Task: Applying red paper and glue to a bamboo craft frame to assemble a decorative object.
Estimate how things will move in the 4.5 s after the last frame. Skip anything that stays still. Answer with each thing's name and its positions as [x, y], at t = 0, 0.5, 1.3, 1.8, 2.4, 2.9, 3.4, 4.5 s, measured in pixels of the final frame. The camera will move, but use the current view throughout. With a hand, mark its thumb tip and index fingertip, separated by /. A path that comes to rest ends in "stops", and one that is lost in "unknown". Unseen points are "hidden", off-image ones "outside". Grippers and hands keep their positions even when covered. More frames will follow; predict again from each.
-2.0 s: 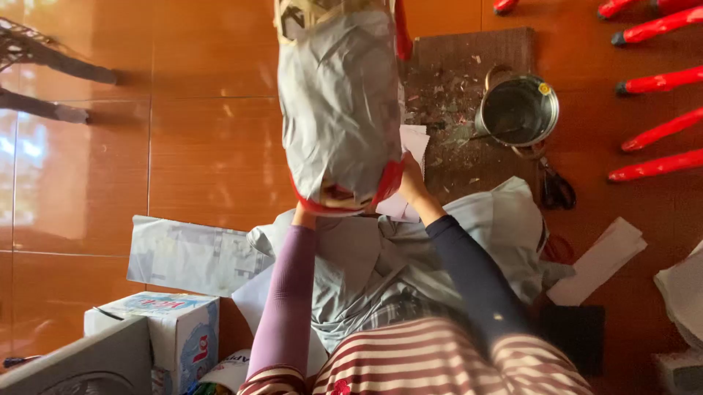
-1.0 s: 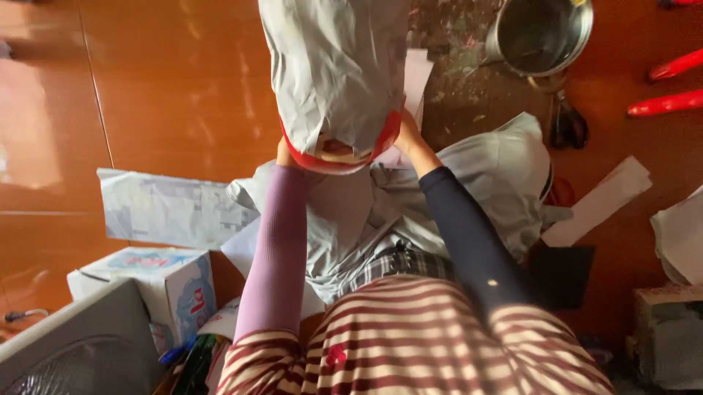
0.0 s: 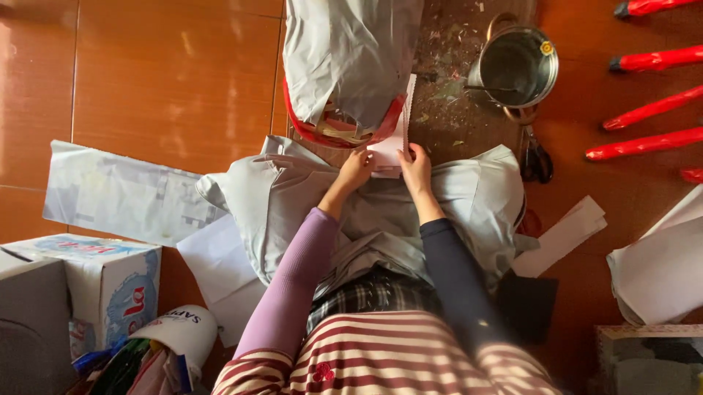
paper-covered bamboo frame: [349, 57] [349, 57] [347, 53] [332, 47] [325, 50] [343, 55] [347, 43] [338, 54]
stack of pale paper strips: [395, 134] [399, 142] [413, 114] [413, 114] [413, 114] [413, 114] [413, 114] [410, 152]
left hand: [373, 159]/[374, 152] [384, 158]/[381, 143] [327, 191]/[333, 176] unknown
right hand: [397, 149]/[407, 142] [395, 171]/[407, 151] [373, 129]/[391, 95] [349, 141]/[350, 128] [351, 129]/[351, 115] [359, 147]/[366, 123] [362, 143]/[368, 115] [447, 122]/[461, 106]

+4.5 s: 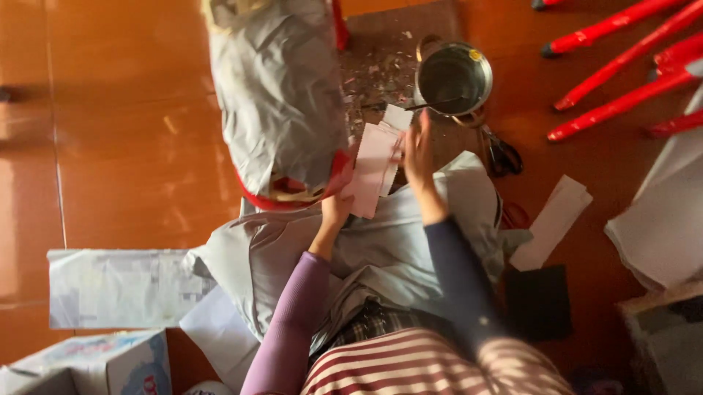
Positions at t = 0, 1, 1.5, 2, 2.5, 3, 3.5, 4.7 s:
thin glue brush: [432, 104] [430, 105] [388, 145] [395, 158] [399, 127] [368, 124] [378, 102] hidden
stack of pale paper strips: [376, 165] [382, 149] stops
left hand: [352, 193]/[345, 177] [343, 186]/[336, 181] [343, 204]/[339, 182] [327, 189]/[320, 183] [348, 169]/[346, 147] [342, 158]/[338, 149] [343, 159]/[342, 148] [343, 179]/[334, 172]
right hand: [408, 131]/[419, 114] [434, 139]/[428, 130] [430, 169]/[424, 157] [443, 178]/[436, 166] [393, 174]/[387, 156] [348, 171]/[345, 143] [360, 143]/[348, 132] [396, 175]/[389, 158]

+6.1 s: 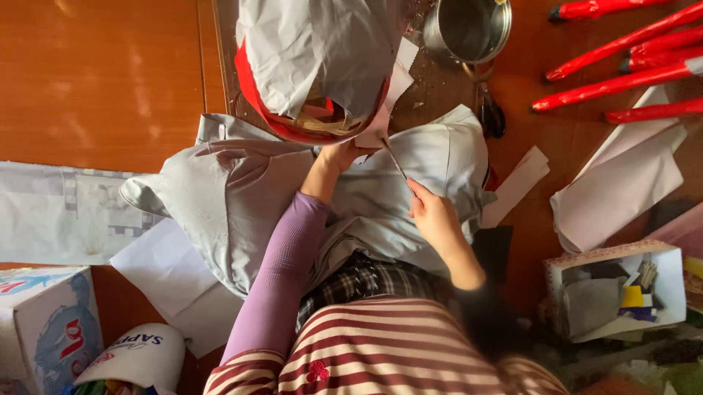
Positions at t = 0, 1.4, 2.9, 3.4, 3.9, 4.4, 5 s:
thin glue brush: [393, 157] [491, 82] [503, 87] stops
red paper strip with pale back: [373, 126] [398, 126] [366, 226] [339, 214] [350, 168] [355, 160] [351, 147]
left hand: [357, 121]/[368, 116] [374, 128]/[382, 109] [342, 262]/[338, 253] [290, 265]/[279, 263] [225, 142]/[231, 135] [236, 79]/[251, 75] [242, 72]/[254, 62]
right hand: [409, 201]/[405, 181] [499, 125]/[506, 110] [382, 198]/[388, 188] [388, 186]/[389, 176] [428, 142]/[422, 142] [421, 117]/[416, 94] [409, 106]/[404, 94]

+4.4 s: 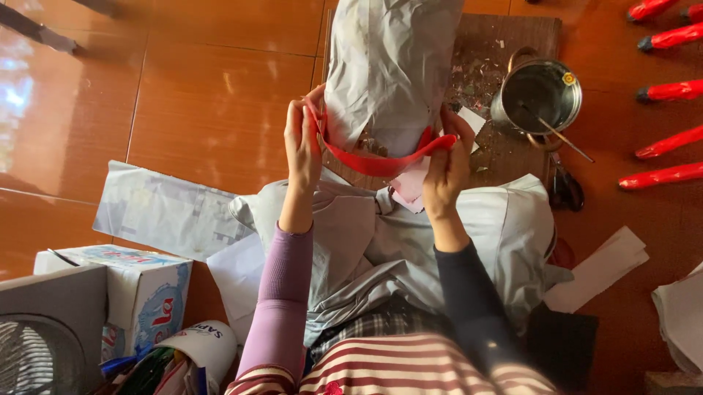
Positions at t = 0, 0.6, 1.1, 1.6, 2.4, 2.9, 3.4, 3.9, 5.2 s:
paper-covered bamboo frame: [390, 64] [390, 64] [390, 64] [390, 64] [384, 79] [349, 47] stops
red paper strip with pale back: [379, 166] [379, 160] [382, 163] [378, 155] [376, 159] [360, 158] stops
red paper strip with pale back: hidden hidden hidden hidden hidden hidden [407, 187] [393, 191] [411, 163]
left hand: [308, 107]/[319, 106] [314, 104]/[323, 99] [322, 101]/[332, 103] [303, 111]/[305, 96] [308, 120]/[324, 88] [385, 195]/[386, 200] [391, 181]/[390, 185] [381, 177]/[379, 172] [383, 187]/[378, 184]
right hand: [445, 143]/[440, 124] [437, 135]/[435, 128] [437, 129]/[448, 94] [442, 122]/[457, 85] [438, 104]/[452, 67] [395, 190]/[412, 173] [409, 186]/[414, 176] [399, 191]/[399, 182] [531, 127]/[541, 114]

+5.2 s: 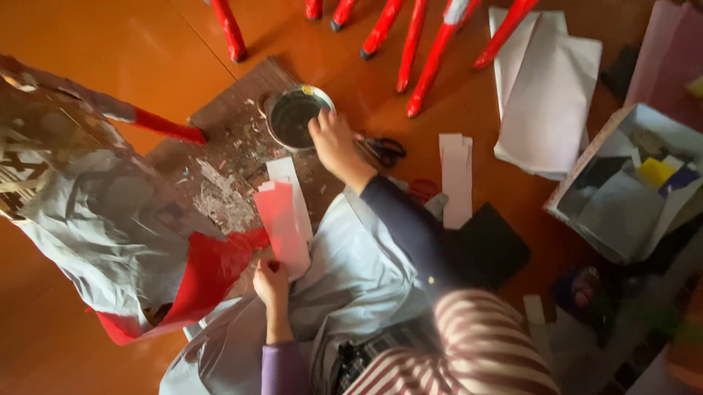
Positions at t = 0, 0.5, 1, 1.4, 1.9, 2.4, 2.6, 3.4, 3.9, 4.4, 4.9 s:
thin glue brush: hidden [316, 135] [301, 156] [307, 147] [305, 147] [293, 160] [292, 206] [289, 220] [304, 241] [321, 263] [302, 232]
red paper strip with pale back: [281, 225] [286, 229] [286, 228] [285, 230] [283, 229] [282, 228] [280, 223] [301, 230] [297, 229] [297, 228] [291, 233]
left hand: [280, 263]/[274, 263] [281, 262]/[277, 260] [273, 255]/[273, 260] [284, 260]/[277, 263] [279, 261]/[278, 258] [282, 259]/[283, 247] [287, 256]/[286, 246] [296, 239]/[295, 230] [296, 240]/[295, 228] [280, 236]/[291, 227] [270, 239]/[285, 225]
right hand: [318, 132]/[314, 120] [332, 151]/[334, 150] [321, 177]/[316, 173] [326, 167]/[320, 169] [325, 167]/[319, 166] [317, 182]/[316, 187] [316, 214]/[311, 207] [309, 224]/[301, 222] [314, 219]/[301, 211] [340, 275]/[332, 266] [356, 263]/[348, 252]

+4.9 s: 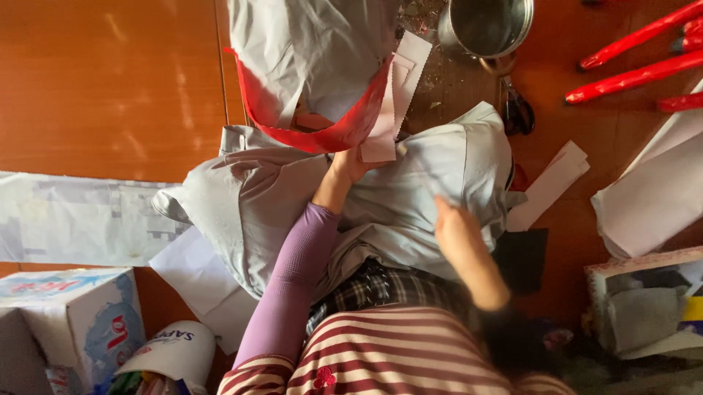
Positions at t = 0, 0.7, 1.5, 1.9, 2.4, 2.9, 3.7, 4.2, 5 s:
thin glue brush: [391, 140] [386, 87] [489, 53] stops
red paper strip with pale back: [379, 132] [377, 114] [392, 124] [372, 160] [322, 187] [304, 103] [308, 105] [318, 106] [316, 105]
left hand: [359, 123]/[375, 119] [367, 138]/[377, 130] [373, 127]/[390, 129] [365, 178]/[355, 140] [261, 194]/[258, 183] [162, 78]/[194, 103] [164, 68]/[199, 99] [202, 53]/[215, 100] [220, 51]/[234, 63]
right hand: [436, 210]/[433, 194] [402, 120]/[401, 114] [419, 162]/[413, 131] [400, 186]/[399, 180] [404, 169]/[402, 165] [390, 109]/[382, 93] [393, 113]/[388, 107] [382, 112]/[377, 89] [378, 103]/[372, 103]

